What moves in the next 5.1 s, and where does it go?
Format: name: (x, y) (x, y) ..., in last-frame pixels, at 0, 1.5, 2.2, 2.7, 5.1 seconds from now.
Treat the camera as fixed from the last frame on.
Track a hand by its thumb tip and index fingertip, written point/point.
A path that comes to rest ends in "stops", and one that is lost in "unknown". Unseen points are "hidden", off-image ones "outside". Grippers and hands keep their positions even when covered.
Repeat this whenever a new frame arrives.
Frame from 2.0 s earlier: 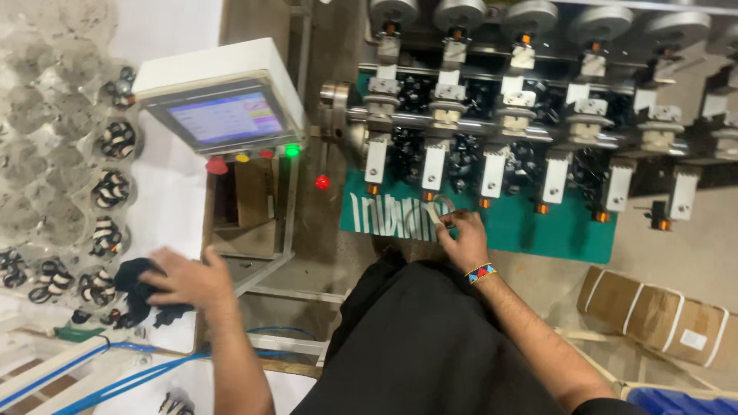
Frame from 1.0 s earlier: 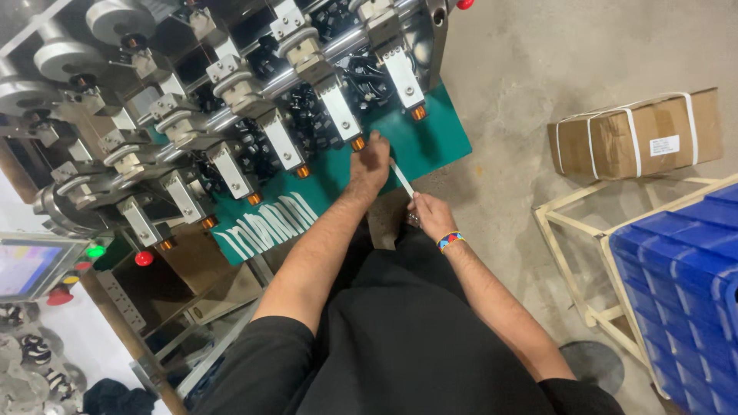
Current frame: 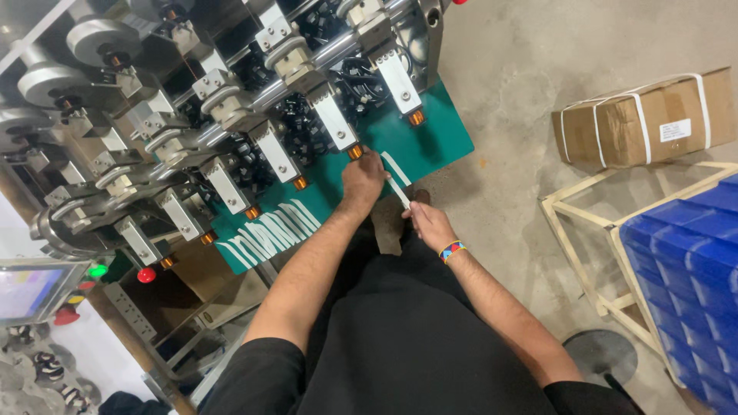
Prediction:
cream masking tape roll: (412, 216) (391, 222) (385, 230) (398, 234) hidden
strip of masking tape: (398, 191) (383, 173) stops
left hand: (396, 163)/(384, 162) (387, 201)/(375, 196) (388, 224)/(372, 213) (361, 163)/(345, 153) outside
right hand: (402, 191)/(393, 208) (373, 216)/(378, 219) (363, 228)/(371, 224) (390, 225)/(391, 234) (199, 291)/(201, 283)

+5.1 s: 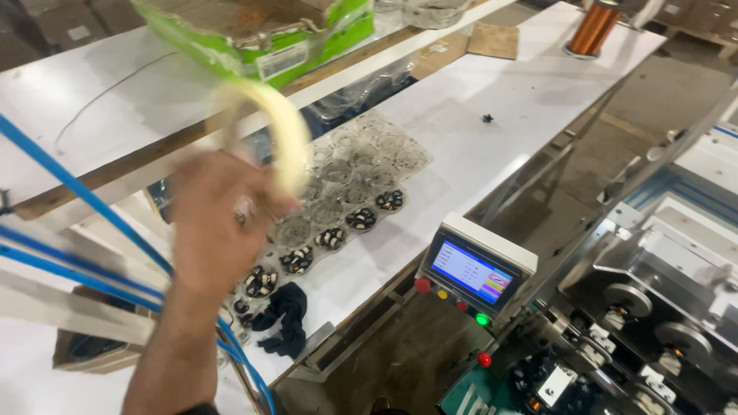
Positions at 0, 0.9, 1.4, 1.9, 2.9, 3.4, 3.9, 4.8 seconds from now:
cream masking tape roll: hidden (457, 393) (304, 213) (184, 88) hidden hidden hidden hidden
cream masking tape roll: (261, 144) (213, 263) (191, 317) (267, 296) outside outside outside outside
left hand: (303, 203)/(282, 185) (220, 190)/(204, 183) (190, 293)/(168, 286) (255, 314)/(241, 294) outside outside outside outside
right hand: (440, 400)/(432, 388) (458, 410)/(450, 401) (335, 227)/(316, 209) (312, 246)/(293, 229) outside outside outside outside

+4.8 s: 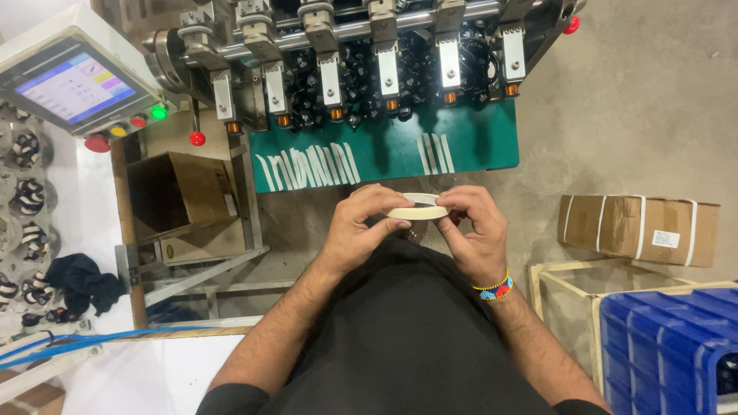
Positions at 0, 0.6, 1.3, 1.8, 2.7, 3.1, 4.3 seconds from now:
cream masking tape roll: (416, 209) (415, 239) (420, 238) (399, 194) (396, 190) (397, 190) (437, 195)
left hand: (406, 225)/(407, 205) (405, 230)/(413, 221) (411, 232)/(419, 223) (420, 227)/(413, 208) (410, 226)/(408, 206) (410, 226)/(412, 206) (434, 230)/(430, 190)
right hand: (437, 214)/(442, 201) (418, 238)/(427, 211) (415, 240)/(430, 219) (414, 231)/(441, 201) (412, 231)/(444, 212) (414, 231)/(441, 217) (428, 205)/(430, 196)

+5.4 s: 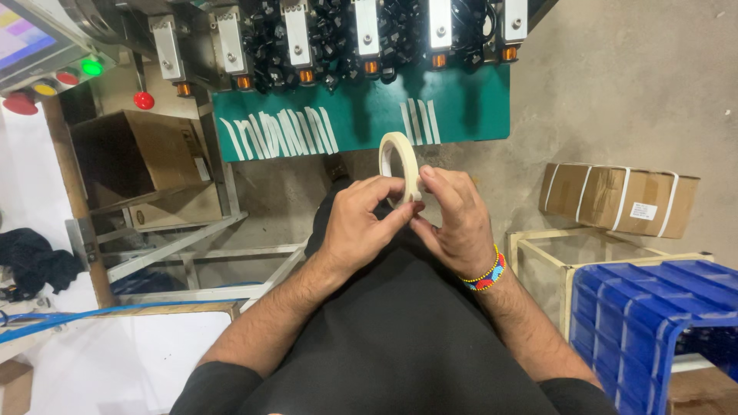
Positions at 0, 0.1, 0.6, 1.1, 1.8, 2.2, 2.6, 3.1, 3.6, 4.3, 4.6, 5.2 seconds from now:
cream masking tape roll: (399, 168) (396, 169) (397, 165) (404, 159) (416, 174) (408, 185) (406, 188) (398, 193) (394, 179) (380, 181) (384, 179) (378, 177)
strip of masking tape: hidden hidden hidden hidden hidden hidden (397, 157) (397, 135) (397, 129) stops
left hand: (413, 206)/(411, 189) (412, 205)/(411, 191) (414, 202)/(408, 184) (410, 179)/(393, 151) (411, 171)/(408, 166) (401, 181)/(392, 173) (394, 127)/(393, 125) (395, 111)/(394, 99) (391, 171)/(381, 160) (383, 182)/(372, 170) (382, 109)/(380, 113) (373, 131)/(363, 123)
right hand: (413, 216)/(425, 170) (411, 215)/(421, 171) (410, 210)/(428, 169) (402, 202)/(411, 175) (410, 197)/(410, 186) (402, 199)/(403, 190) (404, 170)/(398, 188) (383, 178)/(390, 203) (378, 170)/(378, 170) (360, 176)/(369, 174) (380, 155)/(371, 172) (373, 155)/(360, 171)

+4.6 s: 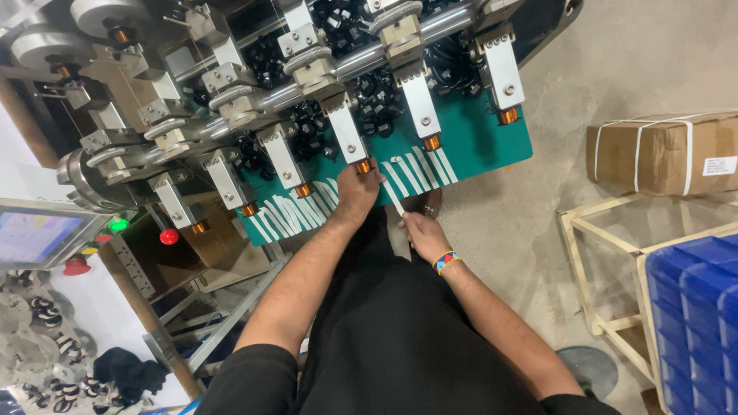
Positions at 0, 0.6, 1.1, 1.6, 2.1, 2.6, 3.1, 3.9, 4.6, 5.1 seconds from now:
cream masking tape roll: (407, 225) (400, 230) (386, 235) (386, 221) (386, 237) (370, 242) (369, 232) (368, 228) (260, 142) (260, 142)
strip of masking tape: hidden (386, 208) (380, 187) (380, 187) (380, 187) (380, 187) hidden hidden hidden hidden
strip of masking tape: hidden hidden hidden hidden (371, 210) (362, 189) hidden hidden hidden hidden
left hand: (386, 160)/(386, 164) (384, 182)/(372, 177) (395, 235)/(380, 224) (370, 170)/(353, 155) (365, 179)/(355, 177) (379, 241)/(367, 228) (351, 186)/(331, 167) (341, 177)/(323, 167) (312, 242)/(309, 237) (364, 227)/(362, 224)
right hand: (397, 204)/(392, 219) (389, 211)/(381, 227) (364, 244)/(367, 230) (366, 211)/(369, 213) (376, 215)/(371, 235) (346, 248)/(355, 235) (347, 221)/(355, 229) (351, 220)/(363, 225) (408, 110)/(402, 87) (449, 91)/(437, 62)

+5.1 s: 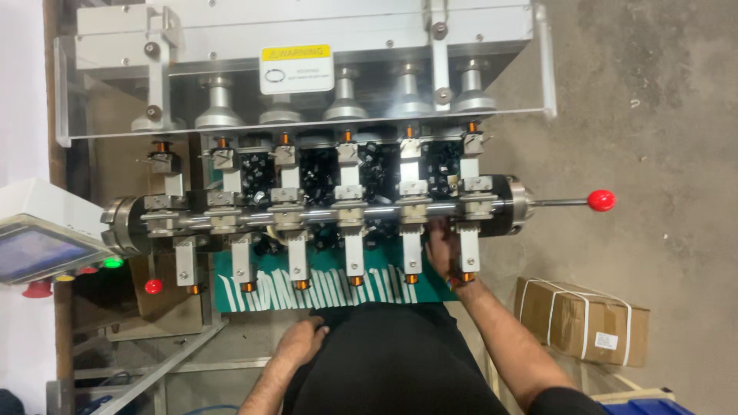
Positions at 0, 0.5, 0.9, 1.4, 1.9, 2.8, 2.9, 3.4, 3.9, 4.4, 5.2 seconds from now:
black-handled scissors: hidden (589, 311) (518, 183) (452, 189) (382, 185) (272, 231) (281, 254) (285, 287) (215, 208) (303, 307) hidden
left hand: (329, 324)/(327, 320) (430, 229)/(430, 230) (434, 156)/(425, 158) (402, 163)/(389, 168) (319, 164)/(307, 170) (211, 148)/(205, 148) (211, 155)/(204, 151) (261, 174)/(257, 179) (174, 176)/(164, 180) (183, 184)/(172, 184) (323, 163)/(316, 164)
right hand: (426, 237)/(423, 215) (607, 332)/(578, 288) (528, 199)/(517, 160) (462, 203)/(460, 166) (386, 220)/(390, 162) (280, 248)/(275, 212) (296, 270)/(284, 233) (294, 302)/(290, 264) (213, 229)/(222, 181) (313, 321)/(314, 295) (401, 234)/(405, 223)

